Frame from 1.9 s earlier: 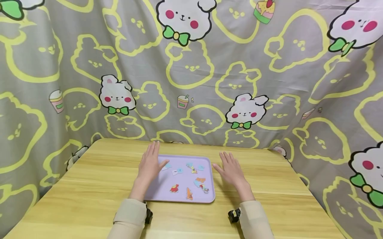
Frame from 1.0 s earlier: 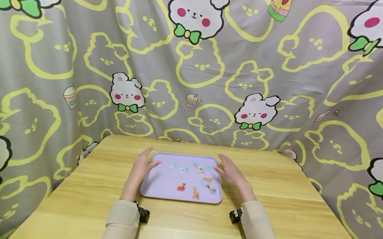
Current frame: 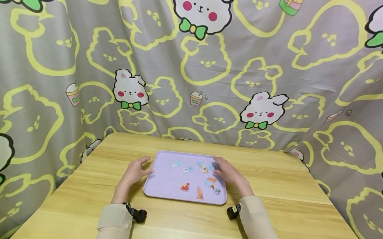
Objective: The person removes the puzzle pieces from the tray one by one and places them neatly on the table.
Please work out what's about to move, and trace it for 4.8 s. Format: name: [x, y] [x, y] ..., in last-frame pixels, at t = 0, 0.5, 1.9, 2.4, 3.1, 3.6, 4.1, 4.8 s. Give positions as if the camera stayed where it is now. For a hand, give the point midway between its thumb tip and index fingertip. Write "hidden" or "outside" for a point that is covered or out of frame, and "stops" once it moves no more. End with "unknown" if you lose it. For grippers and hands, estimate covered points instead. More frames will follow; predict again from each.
small blue square puzzle piece: [212, 167] [212, 167] [212, 167] [213, 166] [214, 162] [218, 161] [223, 161] [230, 163]
right hand: [214, 165] [212, 167] [211, 169] [211, 168] [212, 162] [217, 162] [223, 163] [230, 164]

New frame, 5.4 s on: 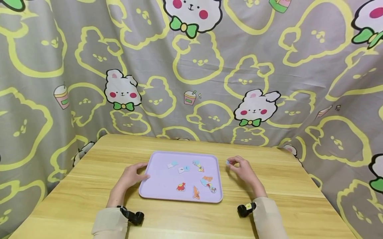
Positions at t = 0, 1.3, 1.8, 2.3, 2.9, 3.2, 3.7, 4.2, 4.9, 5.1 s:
right hand: [229, 164] [226, 168] [225, 169] [225, 169] [220, 167] [216, 168] [209, 176] [207, 181] stops

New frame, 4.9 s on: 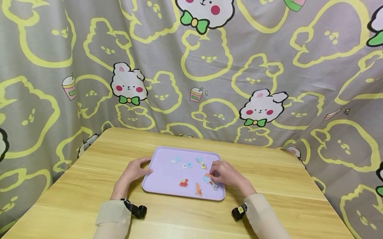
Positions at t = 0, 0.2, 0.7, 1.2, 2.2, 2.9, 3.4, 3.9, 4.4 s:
small orange puzzle piece: [209, 175] [209, 175] [207, 168] [210, 166] [227, 166] [237, 168] stops
right hand: [211, 179] [210, 178] [208, 172] [212, 170] [228, 169] [239, 169] stops

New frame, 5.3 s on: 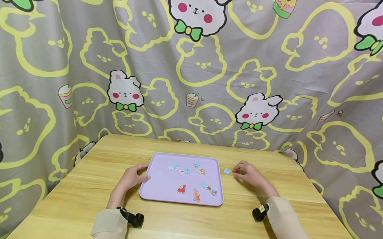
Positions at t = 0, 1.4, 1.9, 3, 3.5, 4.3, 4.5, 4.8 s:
right hand: [234, 174] [209, 190] [207, 191] [209, 191] [210, 191] [211, 192] [210, 192] [208, 189]

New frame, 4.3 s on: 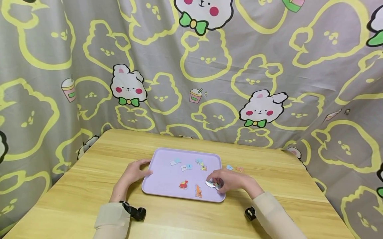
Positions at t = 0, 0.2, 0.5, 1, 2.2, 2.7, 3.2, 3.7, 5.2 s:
long blue and red puzzle piece: [213, 184] [212, 183] [211, 183] [209, 174] [219, 172] [229, 171] [238, 171] [245, 170] [253, 171]
right hand: [213, 189] [212, 189] [210, 186] [208, 177] [218, 175] [229, 174] [238, 173] [246, 173] [253, 173]

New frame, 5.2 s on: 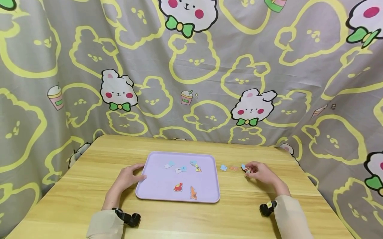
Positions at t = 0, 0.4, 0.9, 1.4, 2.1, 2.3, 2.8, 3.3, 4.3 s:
right hand: [246, 172] [246, 172] [245, 173] [246, 174] [234, 171] [228, 172] [210, 176] [196, 188] [192, 195]

